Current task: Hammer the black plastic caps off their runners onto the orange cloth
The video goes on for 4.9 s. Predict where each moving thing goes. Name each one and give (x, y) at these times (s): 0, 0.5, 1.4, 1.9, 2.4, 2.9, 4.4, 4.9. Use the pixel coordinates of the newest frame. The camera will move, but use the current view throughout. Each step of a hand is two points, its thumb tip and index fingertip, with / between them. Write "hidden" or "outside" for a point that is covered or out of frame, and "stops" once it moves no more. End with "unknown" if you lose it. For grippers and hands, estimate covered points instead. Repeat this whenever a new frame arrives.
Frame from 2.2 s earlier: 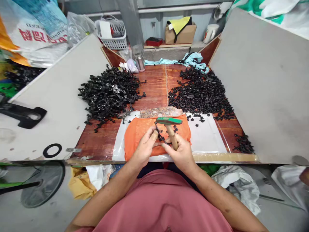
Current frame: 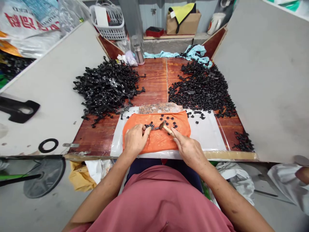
hammer with green head and wooden handle: (170, 131) (170, 136) (184, 143) (184, 144) (186, 139) (182, 129) (185, 78) (211, 69)
black plastic branched runner: (151, 127) (152, 121) (154, 129) (161, 133) (160, 134) (161, 134) hidden hidden
left hand: (148, 128)/(145, 133) (148, 120)/(146, 114) (154, 122)/(154, 123) (161, 127)/(161, 128) (161, 128)/(161, 129) (162, 128)/(160, 131) (118, 88)/(117, 82) (163, 112)/(168, 105)
right hand: (175, 140)/(170, 128) (177, 144)/(171, 132) (190, 153)/(185, 140) (190, 154)/(186, 142) (192, 148)/(187, 135) (185, 139)/(181, 126) (186, 86)/(186, 85) (204, 78)/(206, 80)

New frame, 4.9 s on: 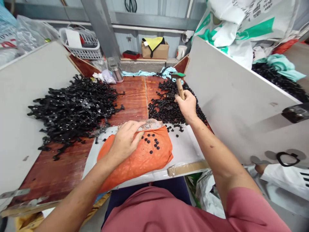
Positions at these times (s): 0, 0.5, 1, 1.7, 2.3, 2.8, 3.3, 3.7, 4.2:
hammer with green head and wooden handle: (181, 90) (187, 124) (178, 158) (174, 161) (159, 157) (163, 156) (165, 156) (169, 166) (168, 165)
black plastic branched runner: hidden hidden (134, 158) (141, 157) (152, 168) (152, 162) (142, 160) (144, 154) (144, 155)
left hand: (142, 132)/(146, 124) (172, 127)/(176, 117) (134, 151)/(134, 154) (140, 157)/(142, 158) (146, 162)/(147, 153) (150, 163)/(151, 155) (146, 158)/(141, 160) (144, 149)/(141, 156) (144, 150)/(140, 159)
right hand: (176, 96)/(178, 98) (179, 118)/(180, 123) (176, 162)/(171, 161) (172, 168)/(167, 166) (153, 168)/(154, 167) (153, 166)/(156, 162) (157, 167)/(159, 161) (172, 176)/(169, 177) (171, 175)/(168, 176)

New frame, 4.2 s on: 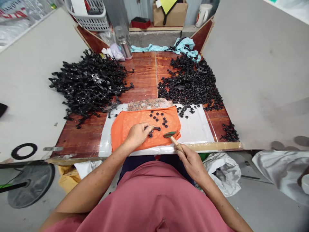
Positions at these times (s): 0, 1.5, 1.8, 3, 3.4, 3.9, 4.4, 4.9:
hammer with green head and wooden handle: (175, 142) (168, 133) (167, 134) (163, 142) (163, 142) (163, 142) (167, 114) (160, 115)
black plastic branched runner: (153, 131) (152, 131) (152, 131) (142, 119) (144, 119) stops
left hand: (153, 126)/(148, 134) (153, 127)/(151, 134) (151, 127)/(150, 130) (145, 112)/(145, 113) (147, 112)/(146, 113) (147, 112)/(146, 114) (145, 113)/(145, 114) (144, 114)/(146, 114)
right hand: (178, 151)/(175, 152) (179, 141)/(173, 128) (176, 142)/(170, 130) (170, 149)/(163, 139) (170, 149)/(164, 139) (170, 149)/(164, 139) (173, 123)/(168, 111) (164, 121)/(161, 112)

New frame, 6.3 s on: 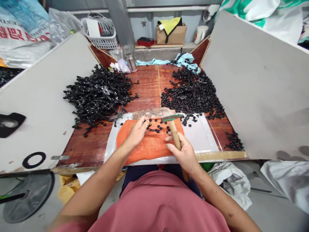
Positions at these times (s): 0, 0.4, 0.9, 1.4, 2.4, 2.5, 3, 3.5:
hammer with green head and wooden handle: (175, 135) (174, 149) (174, 150) (174, 149) (167, 126) (170, 124) (166, 125) (187, 113)
right hand: (168, 145)/(169, 139) (177, 157)/(174, 158) (176, 157)/(174, 157) (177, 158)/(175, 159) (174, 133)/(169, 121) (175, 132)/(170, 120) (174, 132)/(169, 123) (187, 118)/(189, 119)

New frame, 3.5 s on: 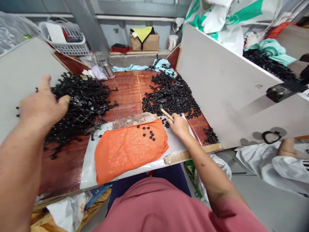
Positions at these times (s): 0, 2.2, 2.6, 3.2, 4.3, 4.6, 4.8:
hammer with green head and wooden handle: (168, 115) (156, 127) (151, 123) (149, 123) (147, 120) (145, 119) (143, 124)
right hand: (168, 119)/(170, 120) (162, 133)/(157, 125) (156, 129)/(152, 119) (154, 129)/(149, 119) (151, 129)/(146, 119) stops

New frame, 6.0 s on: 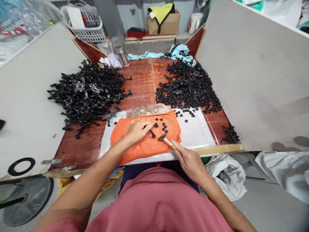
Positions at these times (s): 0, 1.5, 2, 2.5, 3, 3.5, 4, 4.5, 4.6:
hammer with green head and wooden handle: (170, 144) (172, 125) (166, 127) (168, 122) (165, 126) (173, 120) (163, 129) (174, 130) (175, 132)
left hand: (152, 125)/(147, 132) (153, 125)/(150, 133) (153, 126)/(153, 131) (153, 126)/(152, 132) (153, 127)/(152, 132) (153, 126)/(152, 132) (153, 127)/(152, 132) (153, 132)/(146, 120) (147, 128)/(144, 119)
right hand: (176, 151)/(170, 140) (178, 134)/(173, 121) (174, 134)/(168, 122) (173, 133)/(168, 120) (172, 136)/(167, 122) (178, 130)/(174, 114) (170, 135)/(166, 122) (163, 135)/(166, 137) (162, 137)/(166, 139)

